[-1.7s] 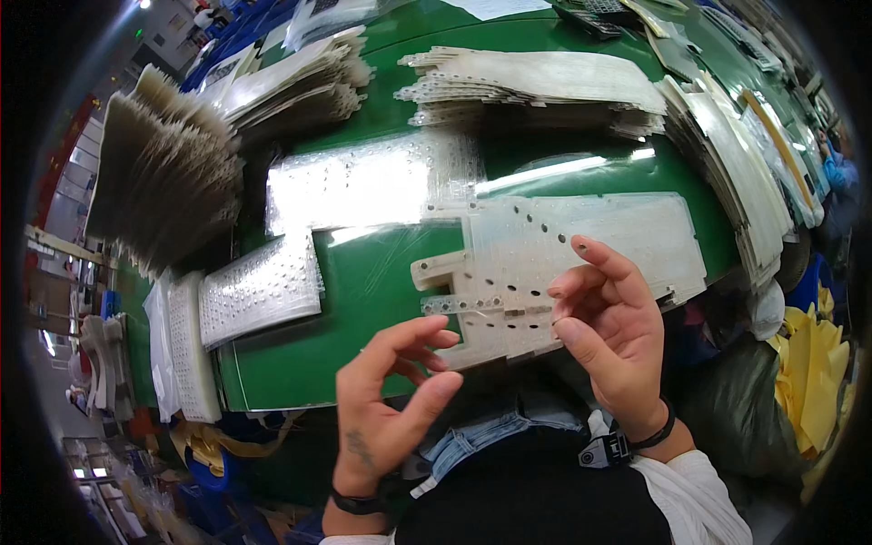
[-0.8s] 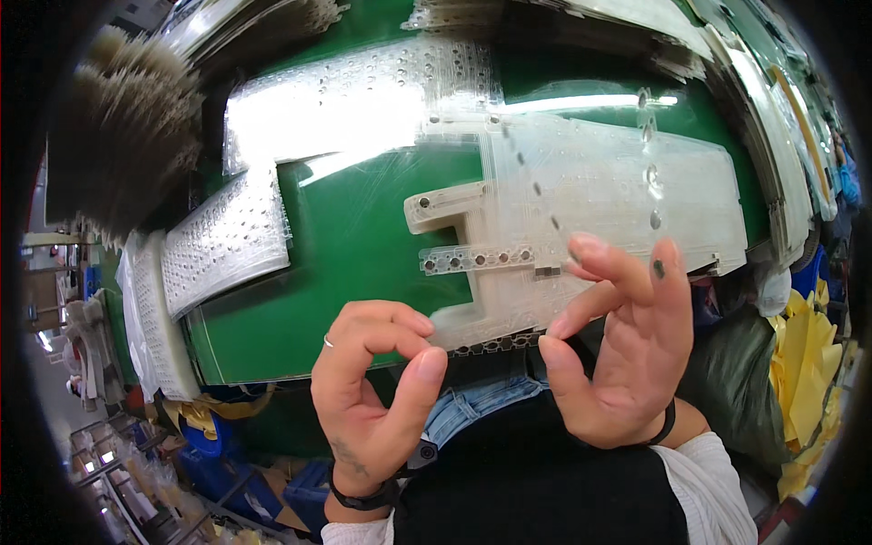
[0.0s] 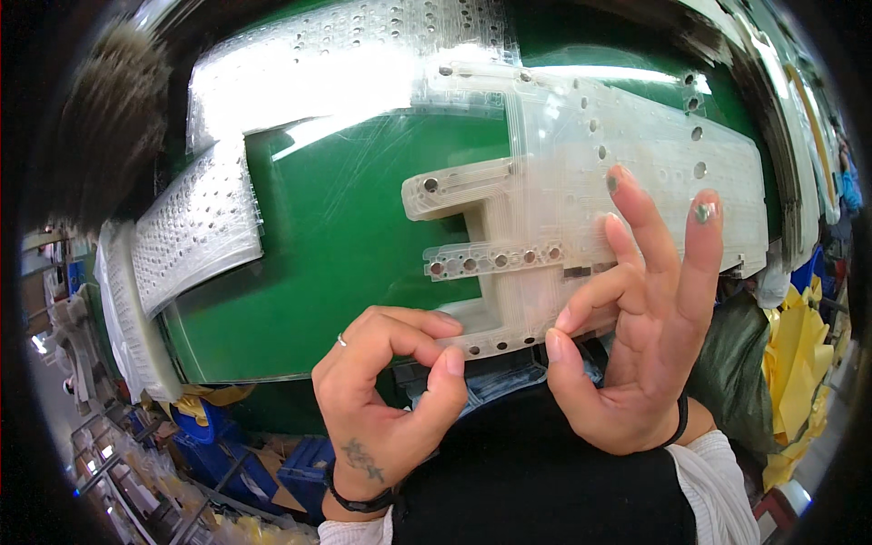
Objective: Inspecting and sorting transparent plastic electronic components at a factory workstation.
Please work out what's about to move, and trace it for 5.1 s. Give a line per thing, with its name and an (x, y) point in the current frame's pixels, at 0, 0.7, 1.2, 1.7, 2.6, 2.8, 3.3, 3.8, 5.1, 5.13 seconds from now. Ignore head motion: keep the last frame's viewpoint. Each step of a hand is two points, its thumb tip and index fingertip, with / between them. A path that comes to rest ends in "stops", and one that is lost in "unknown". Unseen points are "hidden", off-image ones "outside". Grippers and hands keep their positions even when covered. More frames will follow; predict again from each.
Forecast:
clear strip of metal domes: (501, 346) (504, 347) (502, 345) (500, 344) (516, 328) (528, 343) (530, 310) (482, 281) hidden hidden
clear strip of metal domes: (592, 147) (591, 129) (588, 132) (579, 124) hidden hidden hidden (617, 162) (540, 321) (535, 324)
clear strip of metal domes: (700, 150) (676, 129) (660, 127) (611, 127) (630, 130) (635, 131) (647, 133) (660, 135) (605, 263) (599, 264)
translucent flexible circuit sheet: (613, 204) (613, 204) (613, 204) (613, 204) (613, 204) (621, 204) (637, 211) (662, 189) hidden hidden

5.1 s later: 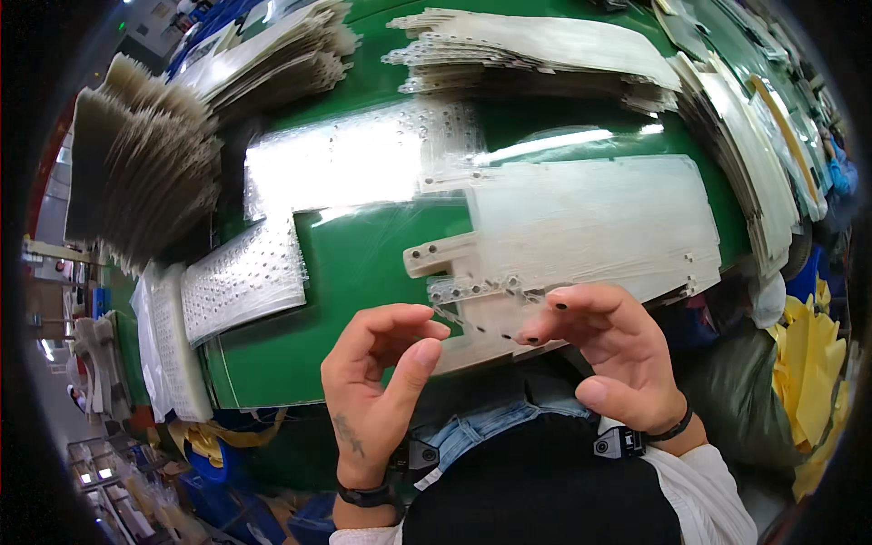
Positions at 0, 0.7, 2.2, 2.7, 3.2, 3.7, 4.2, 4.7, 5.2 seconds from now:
clear strip of metal domes: (478, 327) (472, 367) (485, 354) (485, 354) (484, 352) (483, 353) (484, 352) (488, 295) hidden
clear strip of metal domes: (515, 289) (514, 250) (544, 218) (538, 213) (537, 211) (520, 203) (538, 189) (556, 176) (528, 240)
translucent flexible circuit sheet: hidden (580, 257) (580, 257) (580, 257) (580, 257) (576, 258) (582, 254) (592, 236) hidden
left hand: (436, 343)/(421, 309) (414, 380)/(410, 375) (450, 365)/(438, 368) (450, 367)/(435, 368) (438, 361)/(420, 367) (441, 354)/(434, 339) (424, 334)/(433, 320) (449, 345)/(435, 306) (428, 352)/(406, 309)
right hand: (579, 394)/(549, 284) (527, 358)/(537, 259) (530, 350)/(561, 244) (528, 350)/(547, 250) (528, 353)/(543, 251) (530, 335)/(543, 239) (556, 343)/(570, 241) (543, 319)/(567, 218) (554, 424)/(518, 349)

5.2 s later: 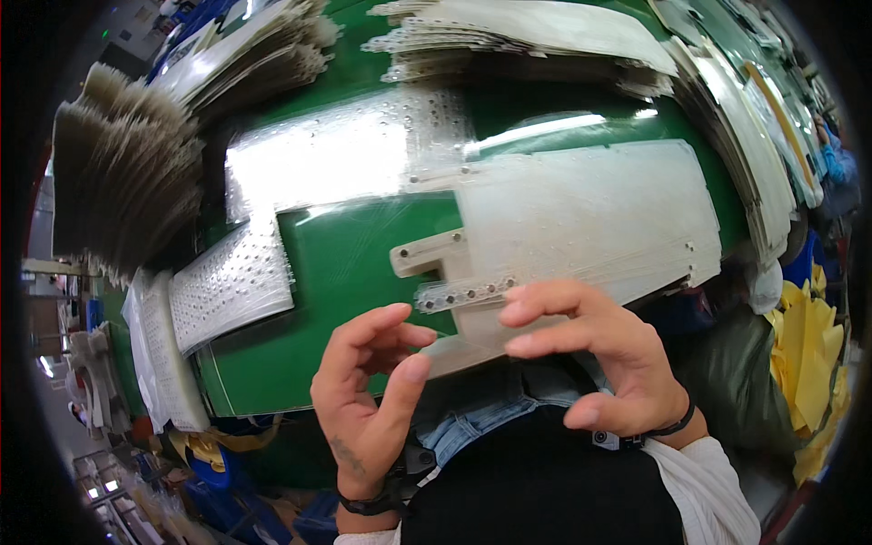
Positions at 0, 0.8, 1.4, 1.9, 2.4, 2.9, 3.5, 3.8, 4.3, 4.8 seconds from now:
clear strip of metal domes: (523, 235) (462, 366) (452, 382) (463, 376) (469, 364) (469, 360) (468, 360) (466, 360) (469, 355) (487, 353)
left hand: (421, 356)/(396, 312) (409, 390)/(402, 380) (408, 405)/(405, 389) (409, 406)/(405, 391) (432, 371)/(418, 376) (434, 368)/(420, 374) (432, 369)/(418, 375) (432, 369)/(418, 376) (455, 352)/(435, 348) (447, 347)/(429, 347)
right hand: (556, 430)/(516, 354) (517, 363)/(515, 305) (520, 364)/(530, 338) (522, 369)/(530, 347) (520, 350)/(528, 343) (526, 347)/(530, 344) (523, 348)/(527, 346) (519, 346)/(524, 346) (511, 339)/(528, 331) (513, 361)/(524, 281)

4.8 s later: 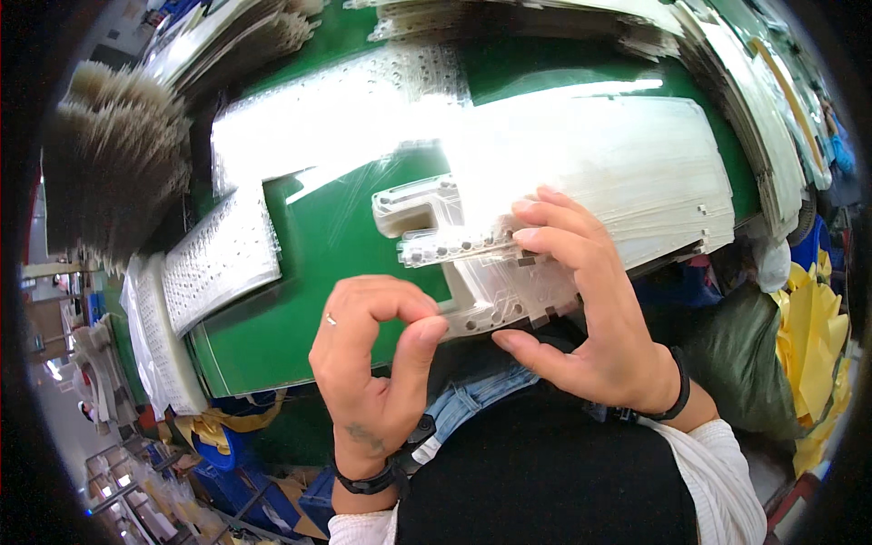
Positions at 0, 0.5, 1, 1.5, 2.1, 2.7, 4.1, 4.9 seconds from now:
clear strip of metal domes: (484, 319) (454, 319) (460, 251) hidden hidden hidden hidden hidden
translucent flexible circuit sheet: (583, 204) (579, 202) (581, 187) hidden hidden hidden hidden hidden
clear backing sheet of dome strips: (222, 256) (222, 256) (222, 256) (220, 256) (414, 296) (445, 343) (418, 358) (416, 344)
left hand: (438, 313)/(419, 313) (375, 277)/(404, 225) (394, 309)/(380, 265) (235, 296)/(231, 276) (468, 389)/(461, 367) (444, 345)/(428, 332) (433, 372)/(408, 353) (436, 357)/(415, 338)
right hand: (514, 329)/(523, 237) (566, 299)/(569, 217) (558, 264)/(552, 197) (564, 285)/(565, 234) (531, 297)/(466, 250) (510, 340)/(521, 209) (527, 337)/(513, 263) (540, 305)/(539, 281)

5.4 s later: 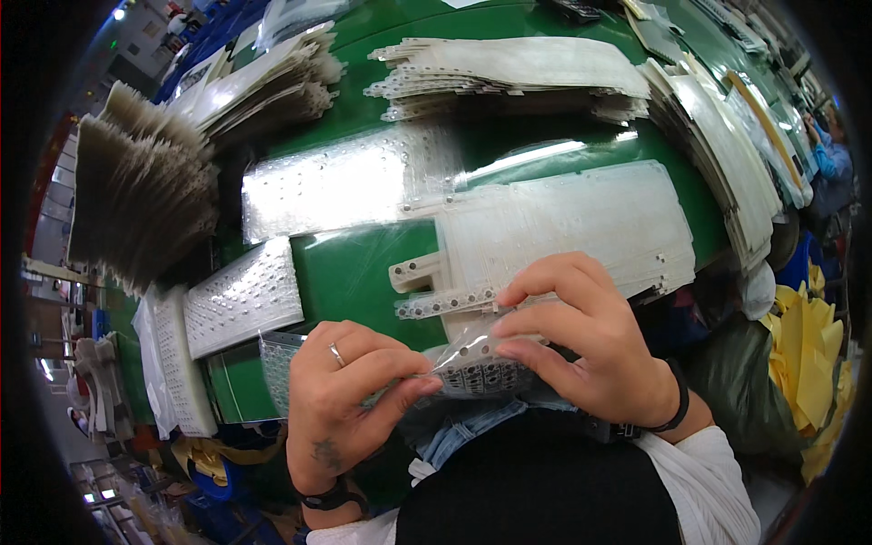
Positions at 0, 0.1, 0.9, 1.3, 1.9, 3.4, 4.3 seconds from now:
clear backing sheet of dome strips: (422, 365) (425, 366) (405, 388) (402, 371) (393, 411) (308, 289) (308, 289)
clear strip of metal domes: hidden hidden (377, 292) (452, 156) (283, 311) (517, 224) (557, 207)
clear strip of metal domes: hidden hidden hidden hidden hidden (460, 324) (491, 222)
left hand: (434, 386)/(418, 371) (433, 382)/(420, 372) (420, 382)/(401, 372) (387, 370)/(366, 357) (376, 384)/(364, 356) (408, 389)/(400, 381) (436, 375)/(424, 375)
right hand: (514, 350)/(509, 326) (515, 352)/(514, 334) (476, 363)/(417, 327) (484, 377)/(455, 225) (392, 394)/(296, 352) (505, 379)/(533, 253) (510, 355)/(549, 237)

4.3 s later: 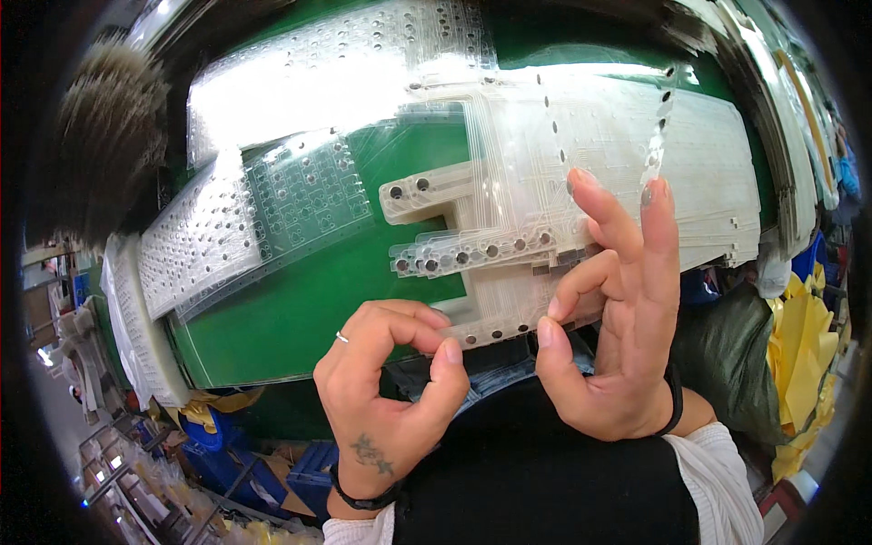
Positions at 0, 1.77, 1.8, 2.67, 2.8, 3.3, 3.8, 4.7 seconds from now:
clear strip of metal domes: (661, 125) hidden hidden (659, 126) (681, 113) (626, 123) (629, 120) hidden
clear strip of metal domes: (553, 125) hidden hidden (534, 217) (546, 197) (554, 137) (552, 132) (538, 129)
clear strip of metal domes: (496, 334) hidden hidden (526, 343) (516, 350) (500, 337) (496, 331) (494, 330)
left hand: (447, 348)/(431, 349) (490, 340)/(490, 309) (489, 339)/(489, 307) (452, 339)/(435, 317) (445, 362)/(427, 352) (449, 343)/(432, 351) stops
right hand: (554, 325)/(651, 168) (508, 429)/(536, 248) (500, 455)/(511, 261) (578, 377)/(684, 166) (582, 354)/(693, 162) (554, 329)/(629, 177) (553, 327)/(634, 175) (546, 314)/(568, 191)

